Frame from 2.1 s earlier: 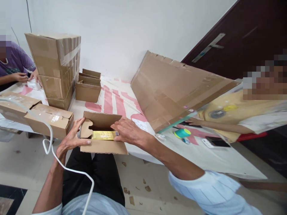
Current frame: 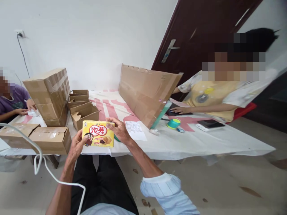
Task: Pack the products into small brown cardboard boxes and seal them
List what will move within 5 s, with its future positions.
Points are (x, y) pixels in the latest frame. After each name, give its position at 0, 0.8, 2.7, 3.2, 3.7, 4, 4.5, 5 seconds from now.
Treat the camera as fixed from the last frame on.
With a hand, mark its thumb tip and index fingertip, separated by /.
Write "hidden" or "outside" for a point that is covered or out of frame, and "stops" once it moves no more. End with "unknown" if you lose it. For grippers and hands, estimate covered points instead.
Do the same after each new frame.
small brown cardboard box: (84, 113) (84, 113) (85, 116) (95, 127) (96, 130) (96, 131) (103, 128) (93, 125)
yellow snack box: (98, 134) (93, 141) (108, 132) (119, 112) (86, 112) (83, 110) stops
left hand: (88, 134)/(87, 129) (90, 142)/(87, 142) (85, 123)/(73, 114) (87, 136)/(82, 120) (87, 142)/(79, 126) (88, 142)/(78, 133) (92, 146)/(88, 134) (85, 138)/(76, 131)
right hand: (106, 124)/(105, 120) (101, 137)/(98, 135) (118, 135)/(119, 134) (127, 120)/(132, 118) (93, 116)/(93, 112) (91, 112)/(91, 110) unknown

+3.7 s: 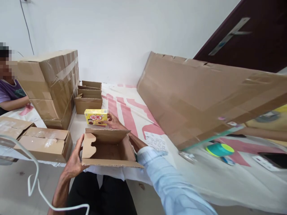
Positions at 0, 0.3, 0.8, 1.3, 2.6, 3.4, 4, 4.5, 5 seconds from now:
small brown cardboard box: (108, 148) (107, 143) (120, 146) (103, 134) (86, 113) (87, 102) (86, 107) stops
yellow snack box: (96, 117) (92, 112) (90, 115) (90, 115) hidden hidden hidden hidden hidden
small taped brown cardboard box: (45, 145) (45, 145) (45, 145) (45, 145) (45, 145) (45, 145) (45, 145) (47, 146) (55, 147)
green utility knife: (133, 154) (133, 154) (133, 154) (133, 154) (133, 154) (133, 154) (133, 154) (127, 150) (127, 149)
left hand: (93, 162)/(84, 133) (94, 156)/(81, 139) (98, 164)/(95, 148) (89, 149)/(78, 137) (93, 121)/(91, 126) (94, 111)/(92, 111) (102, 141)/(102, 132) (50, 155)/(53, 128) (55, 157)/(63, 133)
right hand: (103, 119)/(103, 113) (100, 113)/(100, 109) unknown

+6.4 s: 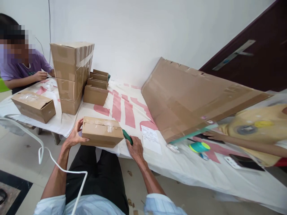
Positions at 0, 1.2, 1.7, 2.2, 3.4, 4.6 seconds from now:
small taped brown cardboard box: (102, 131) (111, 133) (105, 135) (107, 135) (111, 133) (103, 126)
left hand: (91, 141)/(85, 118) (100, 146)/(93, 125) (110, 148)/(101, 124) (110, 148)/(102, 124) (109, 147)/(102, 123) (96, 134)/(87, 112)
right hand: (127, 140)/(128, 137) (135, 124)/(132, 123) (102, 128)/(100, 131) (103, 131)/(103, 131) (100, 120)/(103, 124) (166, 132)/(164, 135)

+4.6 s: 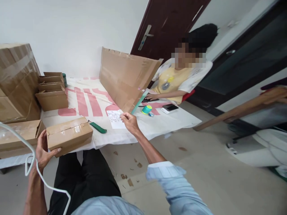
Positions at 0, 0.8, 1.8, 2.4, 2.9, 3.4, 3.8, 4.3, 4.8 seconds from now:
left hand: (63, 148)/(47, 129) (63, 147)/(46, 129) (63, 147)/(47, 130) (63, 147)/(47, 130) (62, 147)/(47, 129) (62, 147)/(47, 130) (62, 148)/(47, 130) (62, 149)/(47, 131) (61, 151)/(48, 135)
right hand: (121, 115)/(121, 118) (114, 122)/(114, 125) (116, 127)/(114, 128) (113, 123)/(111, 125) (114, 123)/(112, 123) (114, 123)/(112, 125) (115, 124)/(113, 125) (121, 118)/(121, 121) (102, 121)/(101, 122)

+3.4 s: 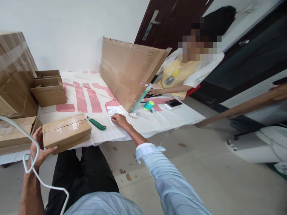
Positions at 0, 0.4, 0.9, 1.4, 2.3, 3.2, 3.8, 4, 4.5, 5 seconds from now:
small taped brown cardboard box: (66, 133) (67, 133) (67, 133) (69, 135) (65, 133) (71, 137) (67, 140) (67, 141) (68, 141) (69, 142)
left hand: (58, 145)/(42, 127) (59, 146)/(42, 128) (59, 147)/(43, 129) (58, 149)/(44, 133) (57, 148)/(42, 132) (58, 153)/(47, 135) (59, 157)/(48, 142) (59, 157)/(48, 142) (58, 157)/(49, 139) (57, 158)/(50, 140)
right hand: (113, 119)/(111, 121) (114, 120)/(113, 121) (121, 114)/(121, 117) (100, 117)/(99, 118) (117, 120)/(115, 120) (89, 121)/(87, 121) (78, 135)/(74, 132) (78, 136)/(73, 133) (78, 138)/(74, 126) (86, 130)/(83, 123)

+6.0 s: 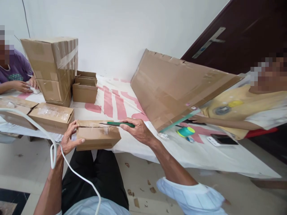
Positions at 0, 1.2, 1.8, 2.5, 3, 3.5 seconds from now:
green utility knife: (119, 124) (130, 128) (128, 130) (124, 134) hidden hidden
left hand: (84, 139)/(82, 127) (85, 138)/(80, 118) (86, 138)/(80, 118) stops
right hand: (121, 124)/(119, 125) (130, 129)/(129, 130) (109, 117)/(106, 116) (92, 112)/(95, 115) (93, 111)/(96, 114) (95, 109)/(95, 111)

